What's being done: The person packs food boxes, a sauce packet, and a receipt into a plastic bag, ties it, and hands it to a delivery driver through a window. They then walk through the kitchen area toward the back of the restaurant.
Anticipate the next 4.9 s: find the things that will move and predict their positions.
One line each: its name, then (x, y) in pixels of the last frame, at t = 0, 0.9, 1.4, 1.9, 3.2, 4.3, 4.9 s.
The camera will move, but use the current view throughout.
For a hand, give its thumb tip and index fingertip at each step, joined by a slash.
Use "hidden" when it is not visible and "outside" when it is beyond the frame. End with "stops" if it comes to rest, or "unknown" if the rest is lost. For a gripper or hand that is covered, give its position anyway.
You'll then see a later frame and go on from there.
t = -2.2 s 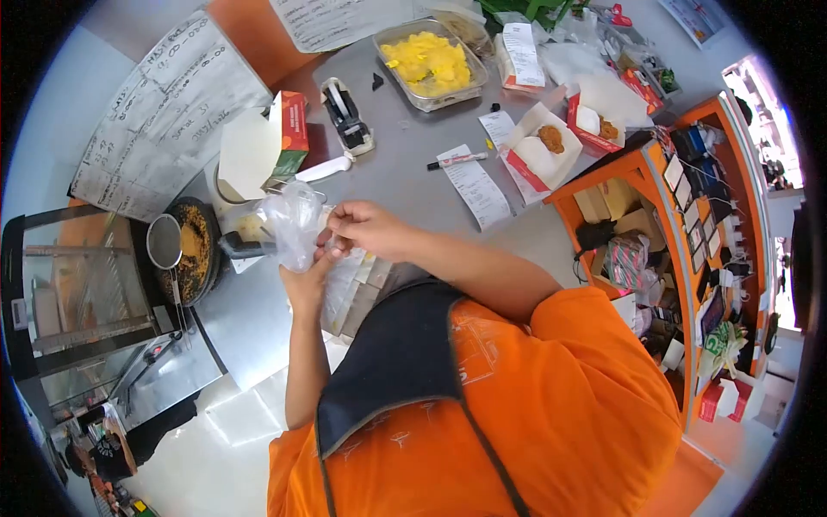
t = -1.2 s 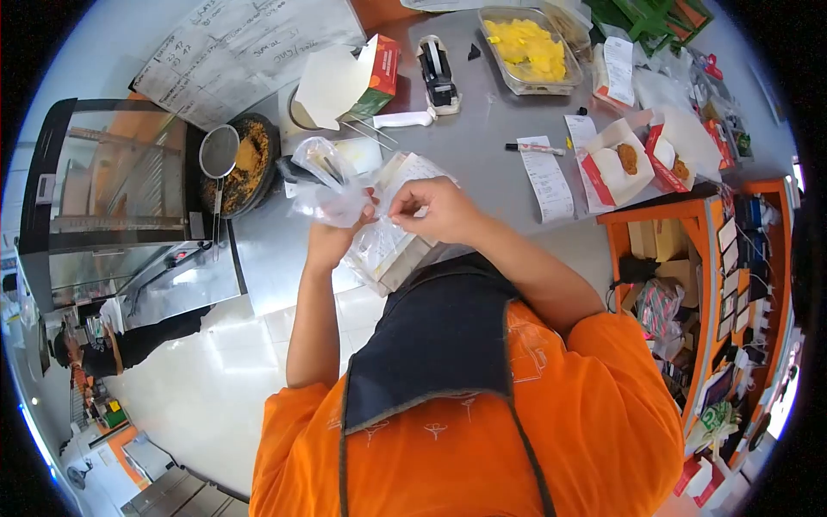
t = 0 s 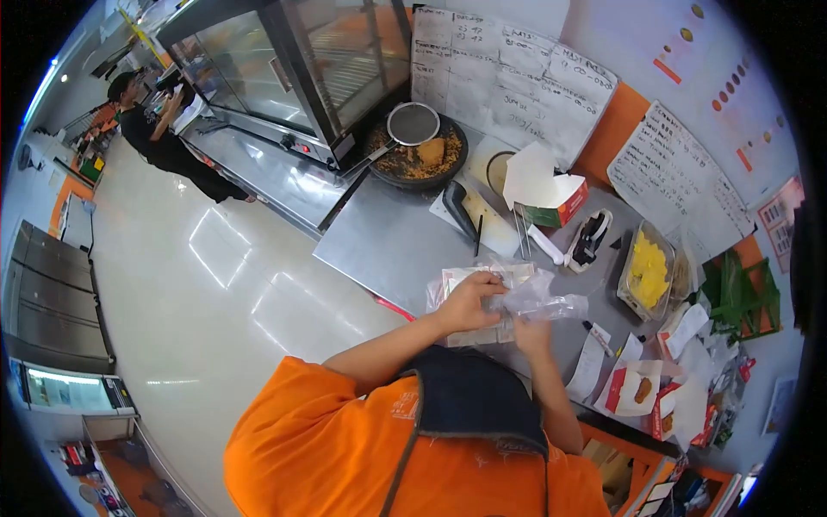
left hand: (499, 312)/(506, 292) (501, 290)/(488, 300) (497, 294)/(494, 279) (492, 302)/(495, 291) (492, 302)/(496, 301) (507, 297)/(504, 290) (515, 293)/(520, 284)
right hand: (511, 314)/(519, 294) (519, 297)/(536, 294) (508, 299)/(528, 289) (509, 294)/(526, 286) (512, 292)/(526, 290) (517, 302)/(529, 290) (523, 297)/(539, 292)

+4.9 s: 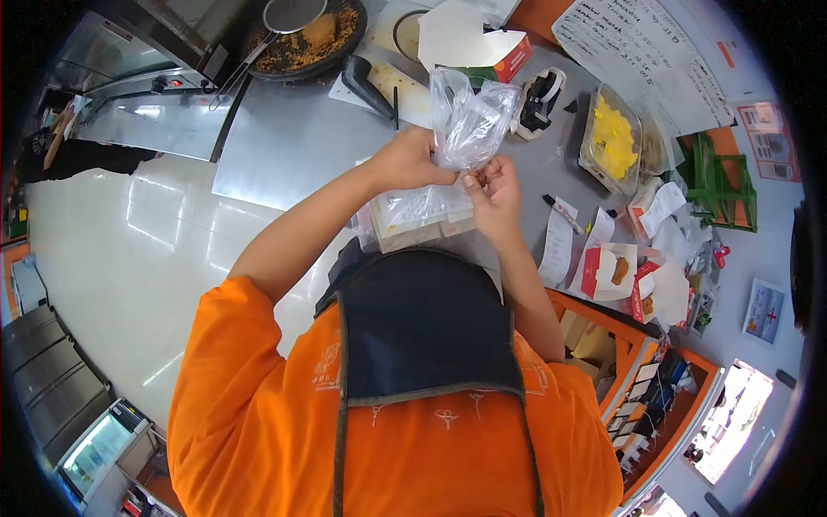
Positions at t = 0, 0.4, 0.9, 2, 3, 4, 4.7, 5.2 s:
clear plastic bag of food boxes: (424, 204) (424, 206) (423, 206) (422, 209) (423, 210) (521, 290) (613, 435) (602, 473)
left hand: (452, 178)/(457, 165) (444, 179)/(445, 162) (446, 183)/(451, 161) (456, 179)/(460, 169) (461, 184)/(461, 172) (393, 127)/(448, 122) unknown
right hand: (465, 180)/(484, 172) (460, 179)/(467, 176) (466, 182)/(471, 182) (469, 185)/(469, 179) (465, 189)/(475, 180) (522, 282)/(525, 280) (620, 443)/(614, 436) (602, 488)/(597, 480)

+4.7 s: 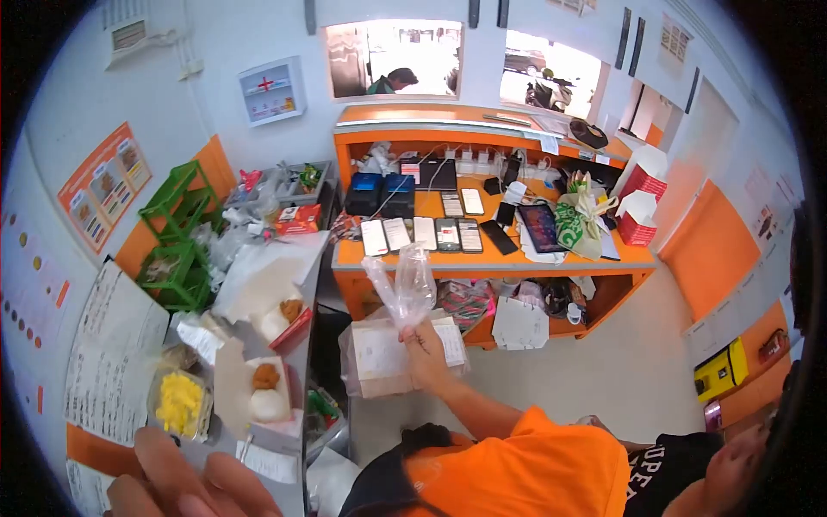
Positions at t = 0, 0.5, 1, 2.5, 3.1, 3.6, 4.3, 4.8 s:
clear plastic bag of food boxes: (398, 352) (479, 286) (543, 238) (536, 161) (552, 132) (551, 101) (536, 102) (540, 102)
right hand: (406, 331)/(403, 341) (502, 265)/(495, 278) (580, 227)/(577, 230) (573, 131)/(567, 131) (576, 98)/(572, 103) (563, 58)/(562, 65) (546, 74)/(547, 78) unknown

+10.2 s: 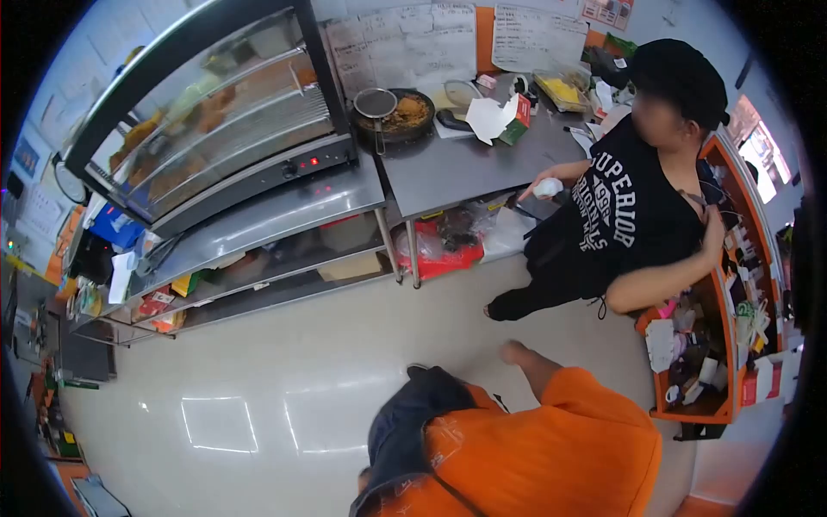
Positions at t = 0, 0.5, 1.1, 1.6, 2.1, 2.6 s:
left hand: (373, 461)/(371, 461) (308, 421)/(309, 423) (203, 438)/(211, 441) (185, 460)/(189, 461) (136, 462)/(140, 463) (122, 461)/(126, 463)
right hand: (502, 358)/(504, 357) (383, 349)/(393, 356) (254, 328)/(260, 326) (125, 355)/(127, 351) (125, 388)/(128, 384) (95, 392)/(97, 389)

